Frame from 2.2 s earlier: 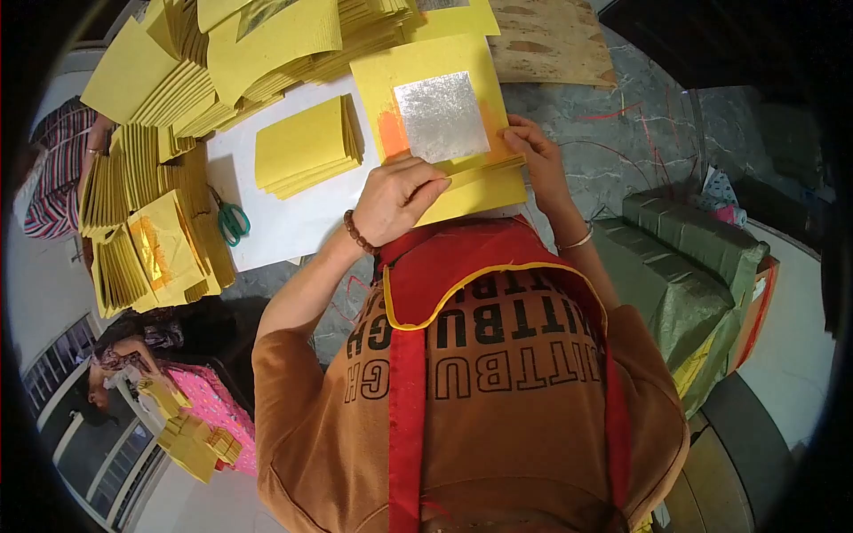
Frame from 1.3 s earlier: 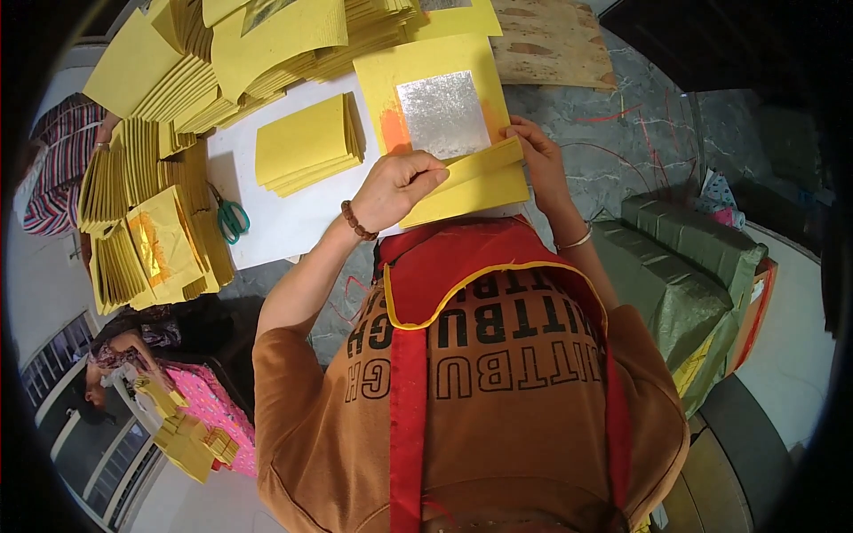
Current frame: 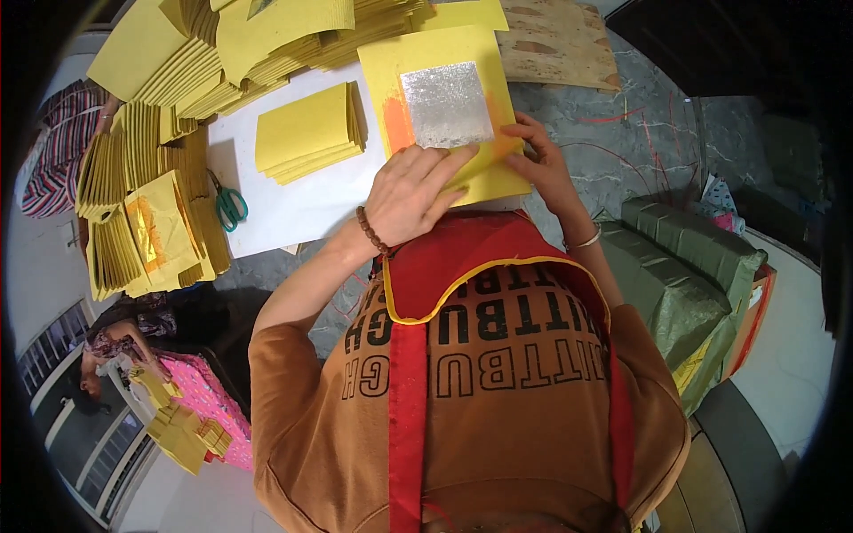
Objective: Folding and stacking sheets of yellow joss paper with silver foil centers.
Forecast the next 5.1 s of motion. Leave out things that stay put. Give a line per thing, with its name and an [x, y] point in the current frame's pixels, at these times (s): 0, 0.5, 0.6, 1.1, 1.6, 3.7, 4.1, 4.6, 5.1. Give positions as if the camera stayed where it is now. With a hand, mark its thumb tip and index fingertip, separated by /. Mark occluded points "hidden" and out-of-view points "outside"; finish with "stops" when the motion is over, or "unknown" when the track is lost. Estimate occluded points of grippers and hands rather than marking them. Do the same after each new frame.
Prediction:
yellow joss paper sheets with silver foil: [445, 107] [444, 106] [444, 106] [442, 106] [444, 106] [444, 108] [442, 109] [450, 152] [446, 117]
left hand: [459, 191]/[470, 156] [458, 213]/[479, 171] [458, 210]/[475, 169] [449, 177]/[456, 165] [461, 198]/[459, 169] [442, 192]/[466, 152] [386, 178]/[408, 134] [392, 197]/[413, 176] [393, 145]/[389, 157]
right hand: [503, 163]/[501, 128] [508, 143]/[502, 128] [509, 143]/[502, 130] [528, 136]/[519, 121] [529, 151]/[511, 141] [498, 163]/[515, 100] [503, 156]/[496, 144] [504, 197]/[500, 184] [499, 127]/[508, 105]

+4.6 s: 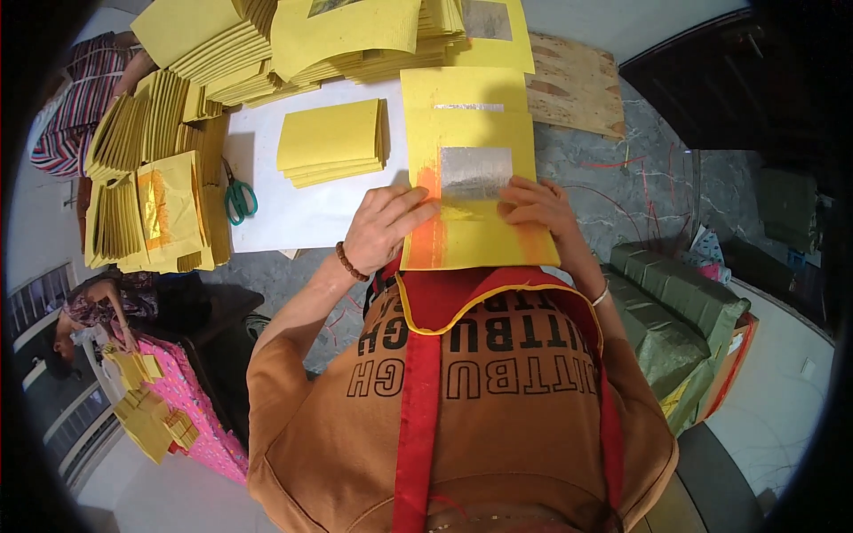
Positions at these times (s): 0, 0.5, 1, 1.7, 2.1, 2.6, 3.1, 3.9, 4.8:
yellow joss paper sheets with silver foil: [476, 184] [476, 152] [473, 152] [472, 153] [471, 155] [473, 149] [333, 136] [325, 130] [325, 130]
yellow joss paper sheets with silver foil: [467, 93] [467, 93] [467, 93] [467, 93] [467, 93] [467, 93] [467, 93] [469, 145] [472, 142]
left hand: [409, 218]/[433, 201] [417, 168]/[411, 179] [415, 164]/[410, 138] [458, 237]/[469, 179] [451, 231]/[466, 181] [445, 179]/[469, 148] [321, 171]/[334, 140] [438, 235]/[454, 194] [443, 210]/[444, 206]
right hand: [514, 232]/[512, 220] [518, 166]/[527, 147] [512, 164]/[527, 145] [487, 188]/[539, 137] [518, 184]/[527, 163] [558, 166]/[536, 159] [539, 169]/[530, 158] [514, 178]/[512, 170] [534, 165]/[511, 168]

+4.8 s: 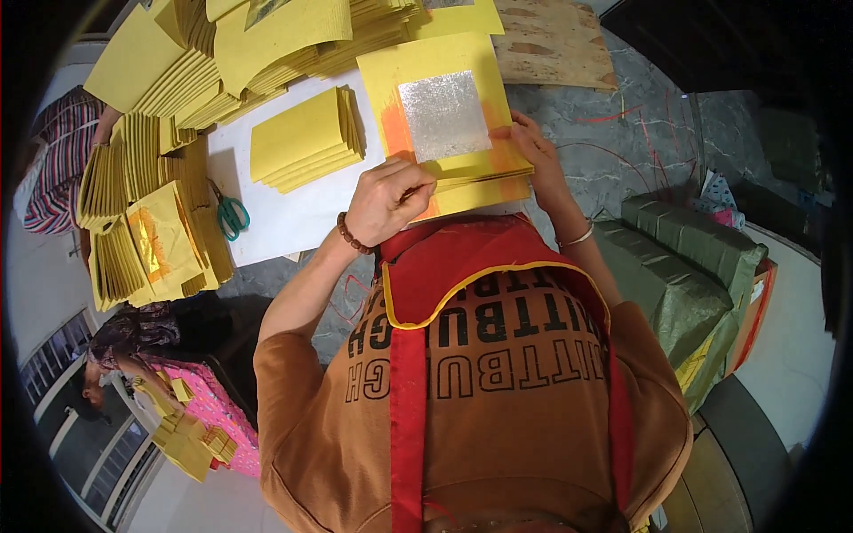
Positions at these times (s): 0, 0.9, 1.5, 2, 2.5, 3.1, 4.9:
yellow joss paper sheets with silver foil: [443, 115] [451, 150] [442, 126] [444, 123] [441, 125] [438, 123] [291, 131]
yellow joss paper sheets with silver foil: hidden [423, 61] [423, 61] [423, 61] [423, 61] [423, 61] [443, 114]
left hand: [425, 190]/[425, 186] [385, 202]/[421, 182] [394, 138]/[377, 113] [424, 159]/[409, 114] [443, 191]/[441, 145] [432, 166]/[448, 129] [446, 203]/[449, 189]
right hand: [516, 127]/[492, 134] [501, 173]/[497, 161] [488, 133]/[502, 101] [488, 131]/[496, 110] [463, 160]/[507, 98] [513, 140]/[508, 127] [511, 144]/[504, 137]

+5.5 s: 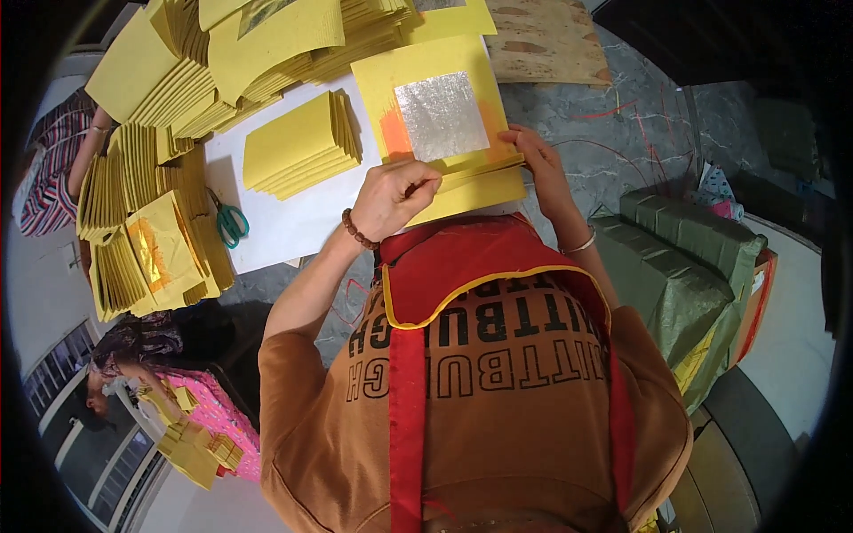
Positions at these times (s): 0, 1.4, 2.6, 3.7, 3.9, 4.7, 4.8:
left hand: [433, 184]/[432, 182] [452, 221]/[470, 180] [441, 216]/[458, 175] [433, 189]/[435, 185] [428, 181]/[429, 175] [429, 161]/[429, 159] [428, 159]/[429, 157]
right hand: [519, 139]/[501, 138] [505, 152]/[501, 135] [512, 148]/[507, 132] [523, 148]/[505, 143] [516, 158]/[507, 138] stops

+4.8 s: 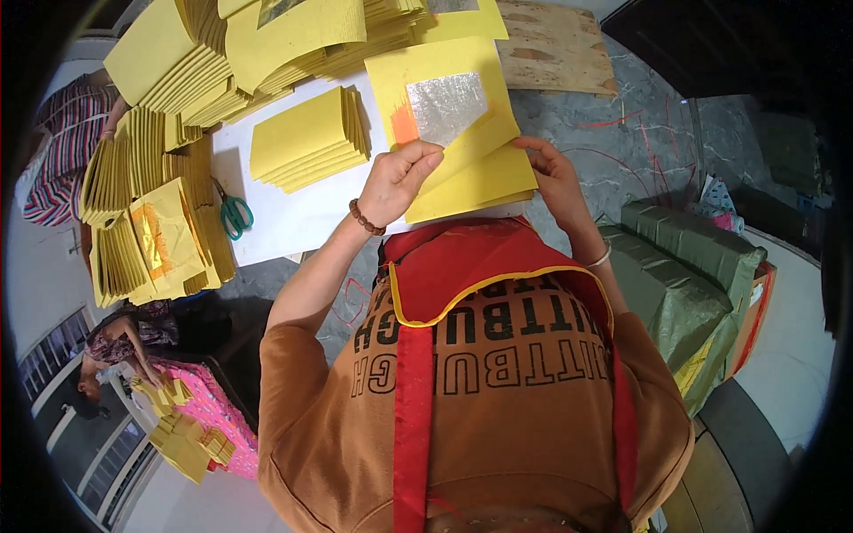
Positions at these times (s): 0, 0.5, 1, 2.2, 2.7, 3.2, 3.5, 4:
left hand: [437, 158]/[438, 156] [436, 163]/[438, 164] [437, 168]/[440, 170] [457, 167]/[460, 147] [467, 185]/[475, 149] [477, 207]/[487, 161] stops
right hand: [519, 164]/[512, 142] [518, 165]/[512, 142] [518, 164]/[513, 143] [520, 155]/[519, 131] [516, 154]/[515, 128] [525, 142]/[517, 127] [528, 150]/[520, 133] [525, 160]/[521, 135]

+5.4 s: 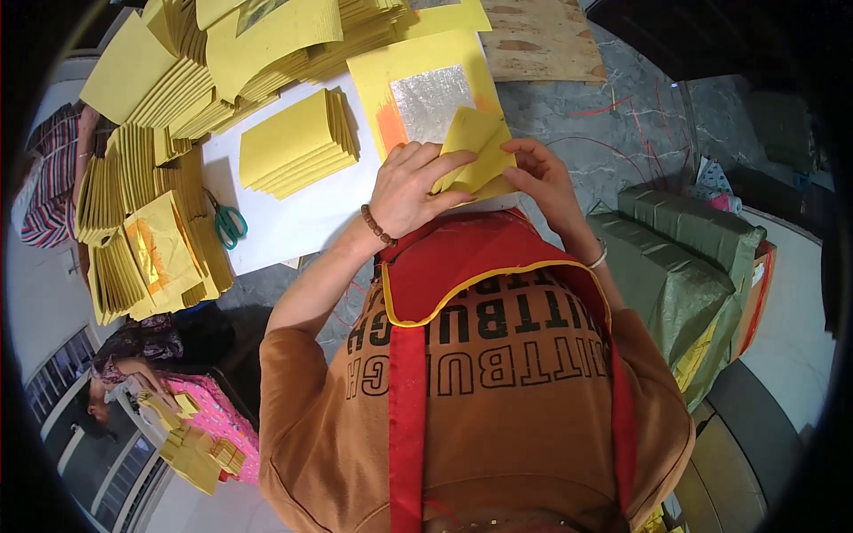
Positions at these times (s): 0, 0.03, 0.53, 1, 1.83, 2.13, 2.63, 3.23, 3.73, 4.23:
left hand: [466, 199]/[470, 158] [467, 199]/[470, 158] [465, 208]/[472, 160] [466, 206]/[467, 155] [464, 183]/[464, 151] [464, 182]/[466, 153] [460, 192]/[481, 159] [461, 216]/[482, 161] [461, 214]/[473, 156] [443, 175]/[460, 145]
right hand: [504, 170]/[502, 150] [503, 171]/[502, 151] [498, 181]/[499, 149] [499, 179]/[501, 146] [500, 156]/[499, 147] [510, 150]/[503, 145] [529, 139]/[522, 124] stops

